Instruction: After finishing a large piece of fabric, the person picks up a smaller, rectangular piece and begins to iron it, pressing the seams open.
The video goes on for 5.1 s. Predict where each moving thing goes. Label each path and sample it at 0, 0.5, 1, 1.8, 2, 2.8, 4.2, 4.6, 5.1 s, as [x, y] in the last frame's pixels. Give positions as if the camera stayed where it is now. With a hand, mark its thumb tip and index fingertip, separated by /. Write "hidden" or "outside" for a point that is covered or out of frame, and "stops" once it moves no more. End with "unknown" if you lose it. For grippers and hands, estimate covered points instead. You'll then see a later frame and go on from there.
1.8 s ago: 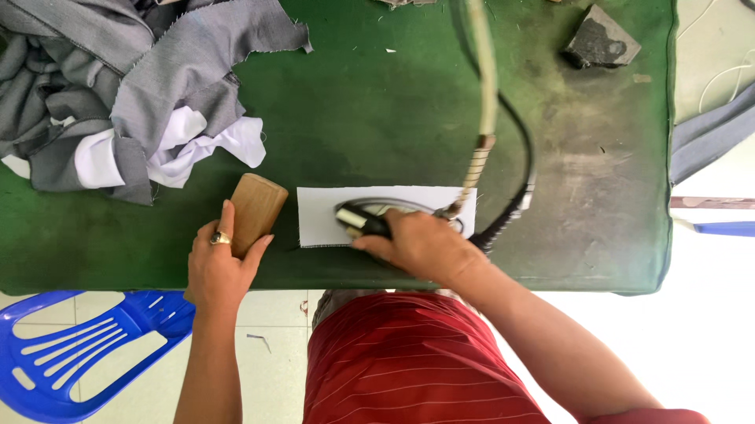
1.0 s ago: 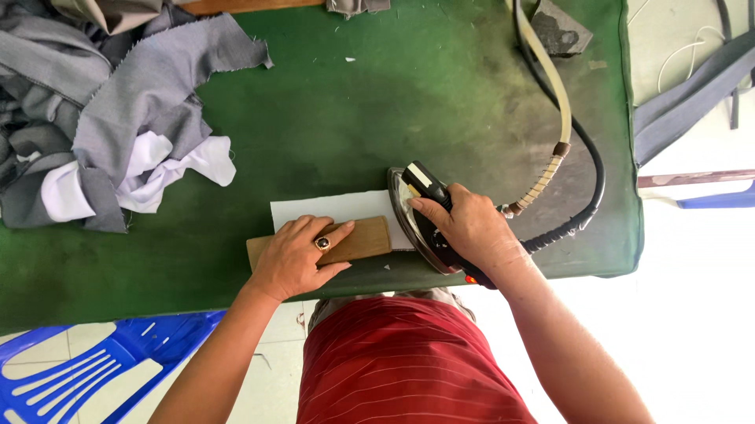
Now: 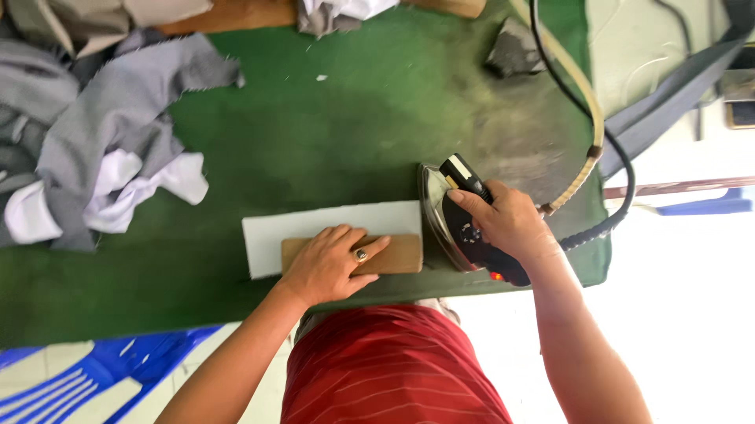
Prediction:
black steam iron: [465, 226] [524, 125] [518, 123] stops
long wooden clapper block: [352, 256] [355, 255] [324, 241] [215, 189] [215, 189] [242, 182] [333, 103] stops
white rectangular fabric piece: [333, 233] [333, 233] [333, 233] [368, 225] [353, 176] outside hidden hidden hidden
gray and white pocket piece: [32, 213] [32, 213] [32, 213] [32, 213] [32, 213] [32, 213] [239, 193] [312, 190] [306, 203]
left hand: [375, 277]/[385, 241] [380, 279]/[393, 239] [360, 256]/[366, 218] [327, 238]/[331, 218] [250, 226]/[252, 217] [84, 160]/[62, 157] [117, 202]/[127, 208] [202, 216]/[210, 234] [234, 254]/[235, 266]
right hand: [448, 191]/[478, 222] [554, 64]/[543, 96] [518, 78]/[569, 42] [402, 204]/[407, 199] [417, 99]/[421, 94] [268, 206]/[229, 166] [282, 257]/[283, 205] [461, 144]/[473, 131] [373, 252]/[390, 255]

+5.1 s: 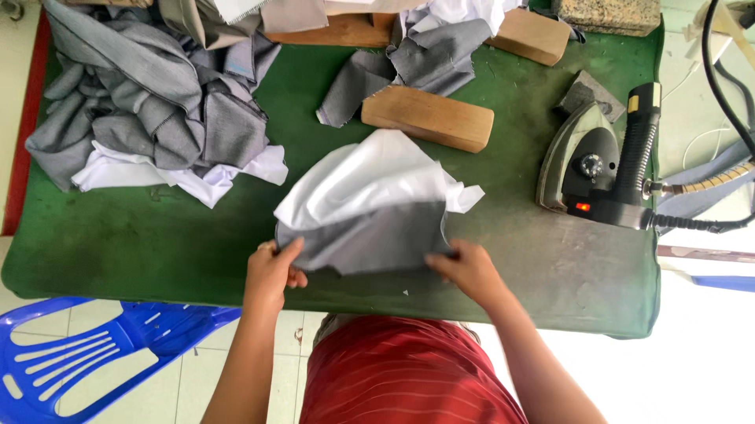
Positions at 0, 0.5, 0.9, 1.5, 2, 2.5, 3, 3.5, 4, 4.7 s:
black steam iron: [595, 165] [595, 165] [595, 165] [595, 165] [595, 165] [595, 165] [595, 165] [488, 246] [385, 256] [320, 244]
gray and white pocket piece: [372, 206] [398, 264] [398, 281] [410, 252] [414, 258] [389, 261] stops
left hand: [300, 241]/[297, 252] [304, 289]/[280, 308] [312, 275]/[315, 254] [320, 294]/[310, 299] [334, 260]/[321, 257] [383, 273]/[378, 237] [406, 299]/[398, 253] [310, 260]/[291, 260] [306, 258]/[296, 265] [342, 310]/[311, 285]
right hand: [427, 263]/[442, 269] [520, 315]/[547, 322] [526, 240]/[529, 257] [471, 310]/[486, 318] [427, 287]/[458, 245] [384, 267]/[411, 222] [599, 142]/[676, 123] [463, 238]/[484, 226] [357, 280]/[381, 263] [273, 270]/[304, 243]

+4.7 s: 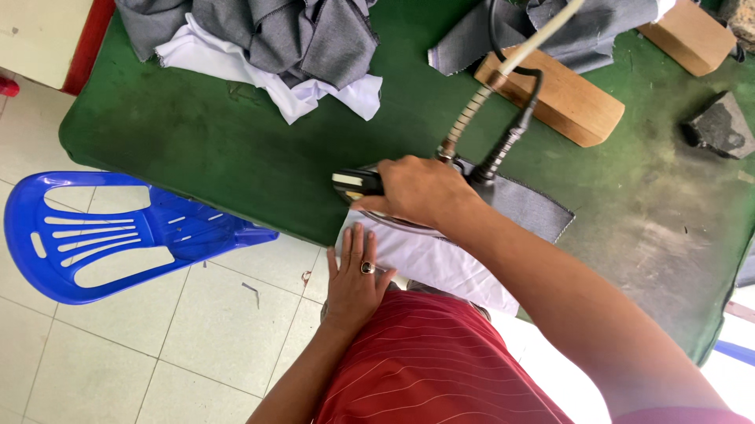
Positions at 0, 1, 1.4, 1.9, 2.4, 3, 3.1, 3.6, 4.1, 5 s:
black steam iron: [407, 196] [472, 226] [465, 211] [441, 200] [504, 221] [540, 234] [540, 234] [514, 222] [484, 210] [506, 240]
left hand: [395, 268]/[372, 234] [392, 241]/[370, 203] [394, 241]/[369, 204] [381, 228]/[356, 196] [406, 215]/[386, 172] [417, 229]/[405, 184] [410, 237]/[400, 193] [405, 249]/[394, 202] [394, 247]/[379, 200] [390, 243]/[374, 199]
right hand: [359, 207]/[392, 190] [428, 236]/[458, 220] [424, 224]/[454, 202] [395, 211]/[427, 193] [467, 231]/[497, 214] [504, 243]/[530, 230] [507, 249]/[531, 234] [475, 243]/[498, 225] [431, 222]/[461, 209] [461, 259]/[492, 249]

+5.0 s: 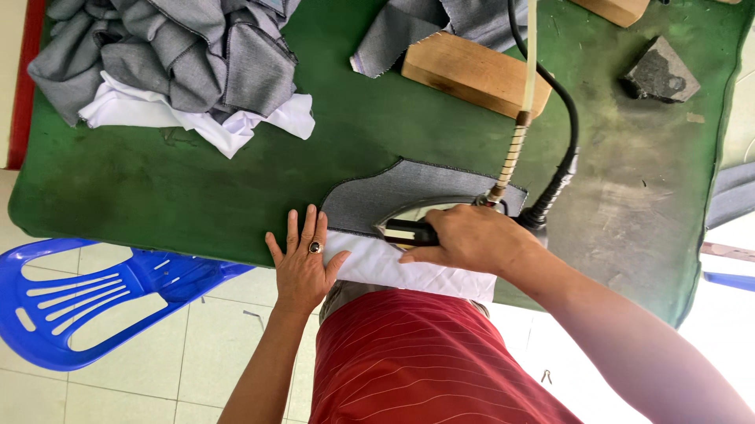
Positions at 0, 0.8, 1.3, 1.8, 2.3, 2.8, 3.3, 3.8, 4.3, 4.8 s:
black steam iron: [448, 232] [378, 223] [362, 222] [421, 215] [475, 213] [523, 221] [476, 201] [432, 212] [499, 222] [485, 218]
left hand: [349, 253]/[323, 214] [324, 268]/[292, 244] [305, 256]/[283, 238] [343, 215]/[321, 188] [413, 186]/[401, 143] [420, 194]/[408, 147] [385, 208]/[360, 162] [356, 216]/[329, 174] [363, 223]/[342, 181] [349, 243]/[330, 196]
right hand: [406, 261]/[439, 243] [331, 258]/[368, 231] [310, 250]/[348, 227] [366, 200]/[413, 197] [444, 179]/[481, 191] [501, 181]/[529, 202] [427, 208]/[463, 192] [383, 234]/[410, 213] [467, 245]/[489, 226] [449, 243]/[468, 223]

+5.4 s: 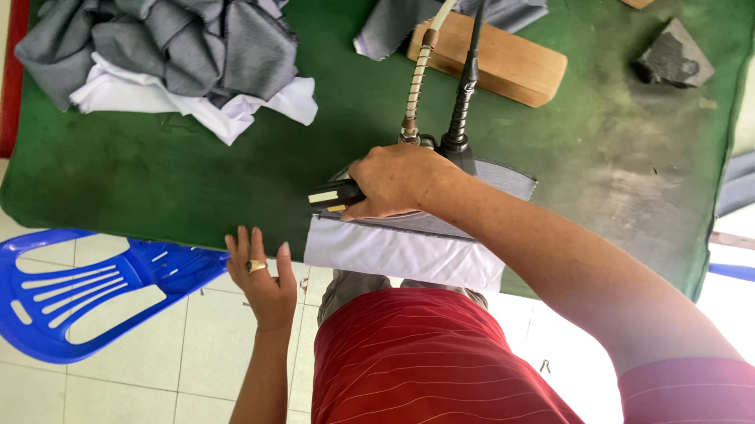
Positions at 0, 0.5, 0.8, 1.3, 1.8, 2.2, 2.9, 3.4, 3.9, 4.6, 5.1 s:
black steam iron: [387, 188] [364, 186] [443, 194] [487, 204] [495, 204] [517, 182] [552, 191] [600, 208] [479, 236] [428, 201] [491, 187]
long wooden clapper block: [487, 59] [487, 59] [487, 59] [487, 59] [465, 69] [382, 100] [423, 210] [373, 192] [296, 172] [274, 156] [274, 156]
left hand: [287, 248]/[258, 230] [300, 227]/[281, 202] [339, 231]/[324, 199] [371, 150]/[353, 110] [482, 102]/[508, 42] [398, 124]/[400, 63] [448, 239]/[471, 214] [400, 215]/[414, 177] [328, 185]/[319, 140] [369, 232]/[341, 192] [395, 219]/[369, 174]
right hand: [346, 218]/[370, 196] [318, 213]/[346, 196] [405, 218]/[427, 198] [464, 227]/[479, 210] [463, 221]/[481, 209] [479, 185]/[492, 173] [525, 184]/[534, 177] [570, 193]/[585, 189] [447, 252]/[461, 237] [378, 203]/[407, 197] [473, 161]/[496, 161]

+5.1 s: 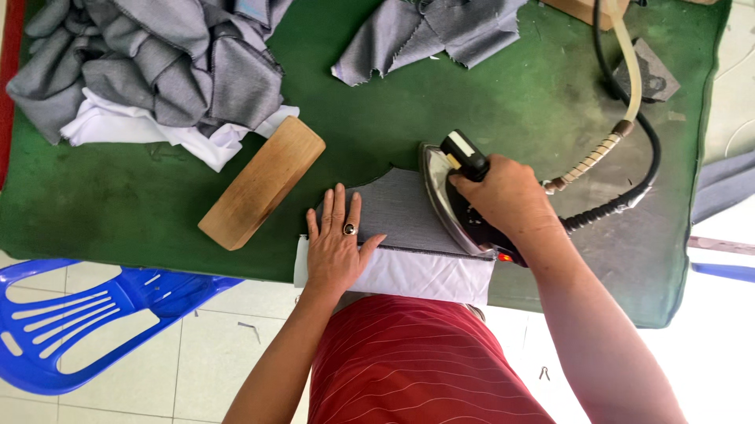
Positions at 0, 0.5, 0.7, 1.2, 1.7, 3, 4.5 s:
black steam iron: [474, 205] [474, 214] [456, 236] [386, 236] [389, 229] [650, 144] [652, 147]
long wooden clapper block: [262, 183] [262, 183] [262, 183] [262, 183] [263, 179] [407, 175] [295, 118]
gray and white pocket piece: [399, 241] [399, 241] [399, 241] [399, 241] [399, 241] [399, 241] [425, 193]
left hand: [384, 238]/[357, 195] [376, 242]/[354, 202] [358, 273]/[333, 233] [337, 270]/[309, 237] [297, 193]/[270, 149] [443, 200]/[443, 162] [344, 236]/[356, 235]
right hand: [455, 181]/[478, 180] [442, 236]/[453, 216] [417, 273]/[439, 244] [338, 265]/[374, 244] [346, 241]/[376, 228] [686, 81]/[684, 118] [518, 280]/[506, 272]

